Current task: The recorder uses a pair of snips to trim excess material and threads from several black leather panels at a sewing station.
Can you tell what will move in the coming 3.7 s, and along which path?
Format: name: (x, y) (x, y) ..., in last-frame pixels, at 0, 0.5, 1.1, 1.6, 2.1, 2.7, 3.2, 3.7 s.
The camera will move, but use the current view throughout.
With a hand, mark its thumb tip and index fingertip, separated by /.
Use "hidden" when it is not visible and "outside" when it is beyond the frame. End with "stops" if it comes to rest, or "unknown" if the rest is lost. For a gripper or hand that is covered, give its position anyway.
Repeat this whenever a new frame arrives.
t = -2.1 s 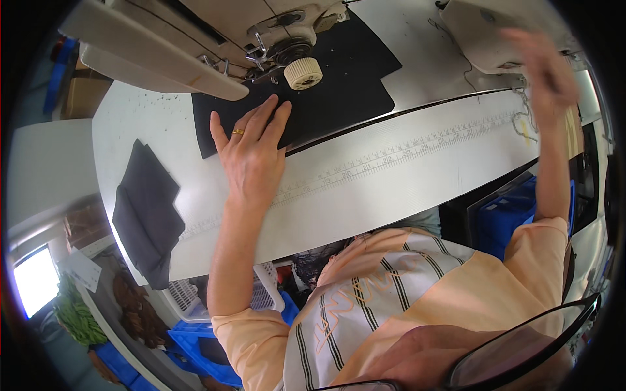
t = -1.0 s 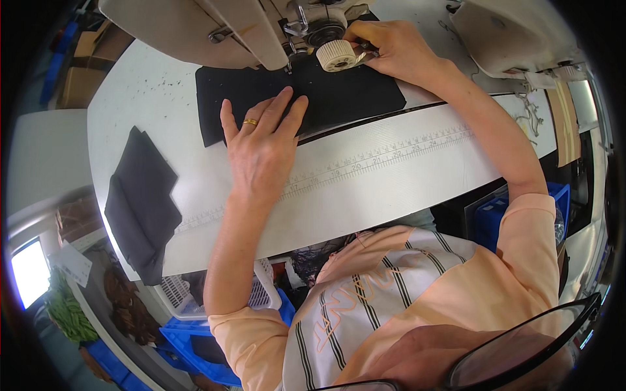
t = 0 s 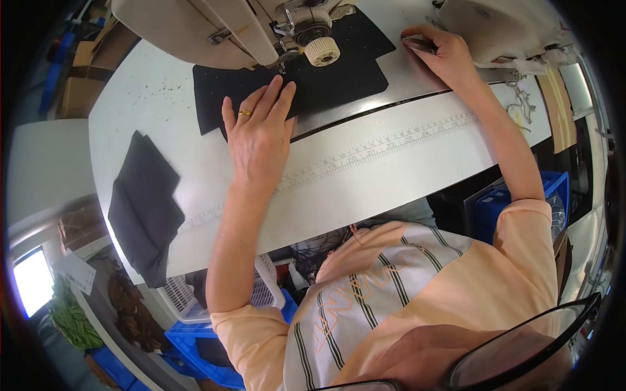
metal thread snips: (422, 44) (428, 37) (366, 150) (341, 200) (314, 186) (411, 114) (420, 117) (418, 111)
black studded panel: (290, 83) (299, 188) (298, 189) (297, 188) (296, 187) (300, 185) (300, 188) (248, 203)
left hand: (287, 118)/(290, 86) (299, 252)/(302, 230) (297, 216)/(286, 211) (291, 194)/(285, 191) (288, 192)/(281, 179) (267, 290)/(261, 288) (314, 253)/(315, 237) (242, 256)/(237, 246)
right hand: (414, 45)/(405, 33) (414, 38)/(409, 29) (359, 157)/(358, 148) (335, 216)/(337, 180) (315, 196)/(322, 176) (395, 127)/(402, 111) (404, 127)/(410, 109) (406, 120)/(408, 103)

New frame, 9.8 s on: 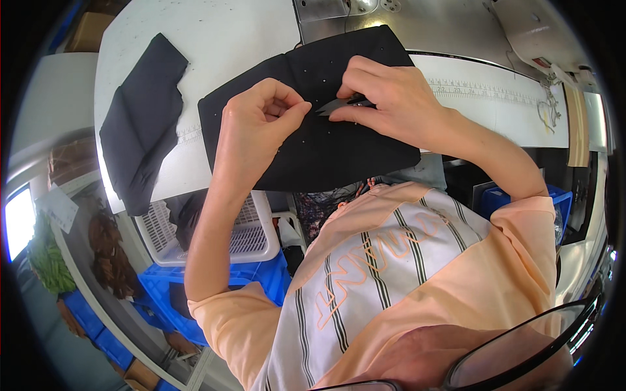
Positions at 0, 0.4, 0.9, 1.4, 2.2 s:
metal thread snips: (341, 105) (328, 106) (375, 76) (434, 44) (191, 97)
black studded panel: (309, 115) (308, 114) (313, 114) (289, 109) (242, 300)
left hand: (302, 107)/(295, 107) (300, 102)/(300, 91) (313, 217)/(313, 208) (275, 169)/(273, 143) (263, 298)/(257, 289)
right hand: (339, 116)/(353, 96) (328, 117)/(339, 96) (365, 85)/(377, 69) (415, 50)/(424, 39) (191, 93)/(183, 92)

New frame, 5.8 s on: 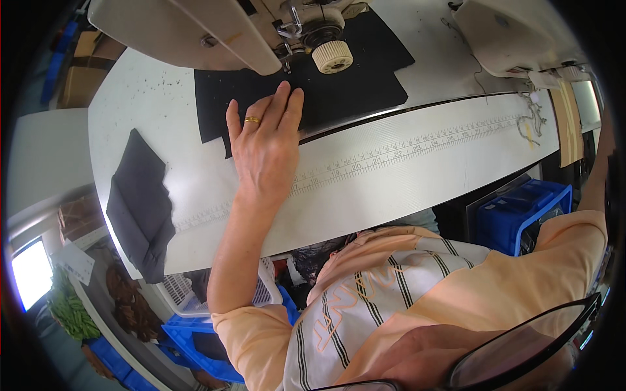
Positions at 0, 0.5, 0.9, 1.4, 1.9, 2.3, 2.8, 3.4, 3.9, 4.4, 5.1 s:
metal thread snips: hidden hidden hidden (462, 124) (361, 189) (304, 180) (295, 185) (409, 112) (401, 114) (183, 187) (160, 191)
black studded panel: (298, 86) (293, 81) (292, 82) (289, 185) (287, 189) (285, 189) (285, 191) (288, 191) (255, 192) (248, 346) (268, 336)
left hand: (288, 124)/(297, 90) (283, 117)/(293, 80) (281, 114)/(292, 84) (298, 258)/(291, 238) (274, 186)/(269, 184) (274, 186)/(270, 177) (272, 191)/(271, 181) (312, 275)/(313, 266) (271, 234)/(263, 210) (254, 358)/(245, 351) (279, 339)/(262, 327)

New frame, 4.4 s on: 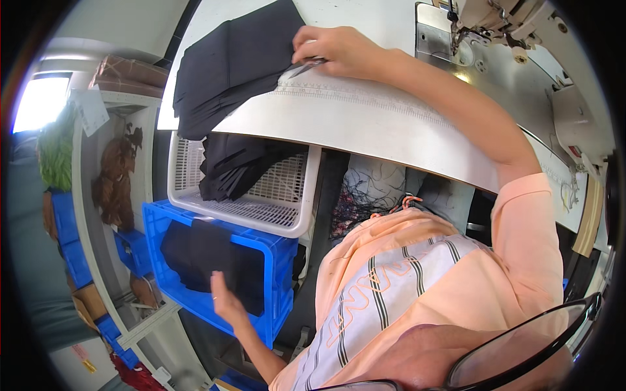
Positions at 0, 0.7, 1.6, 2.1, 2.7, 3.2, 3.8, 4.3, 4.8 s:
metal thread snips: (306, 65) (275, 58) (295, 30) (299, 30) (299, 33) (297, 35) (299, 34) (306, 31) (304, 33)
black studded panel: (227, 269) (244, 274) (250, 269) (248, 265) (245, 265) (257, 258) (255, 262) (252, 264) (261, 257)
left hand: (224, 286)/(219, 273) (252, 283)/(243, 262) (261, 287)/(252, 270) (254, 285)/(228, 268) (266, 281)/(256, 268) (233, 271)/(229, 281) (242, 281)/(238, 276) (238, 280)/(238, 276) (238, 288)/(227, 286)
right hand: (311, 63)/(299, 58) (270, 73)/(271, 58) (288, 37)/(291, 31) (292, 36)/(293, 32) (290, 38)/(289, 34) (286, 42)/(284, 37) (289, 42)/(288, 36) (298, 38)/(294, 32) (295, 40)/(293, 35)

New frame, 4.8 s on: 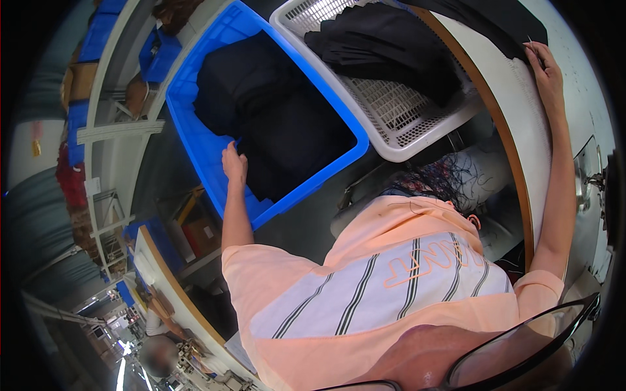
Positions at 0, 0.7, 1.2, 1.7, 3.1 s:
metal thread snips: (536, 53) (532, 48) (529, 45) (532, 49) (519, 39)
black studded panel: (294, 142) (286, 142) (278, 140) (286, 143) (272, 153)
left hand: (242, 152)/(232, 142) (217, 128)/(210, 129) (212, 135)/(212, 140) (237, 143)/(240, 145) (225, 158)/(205, 156)
right hand: (528, 48)/(526, 42) (524, 44)/(522, 37) (524, 42)/(521, 35) (523, 46)/(522, 39) (512, 35)/(511, 31)

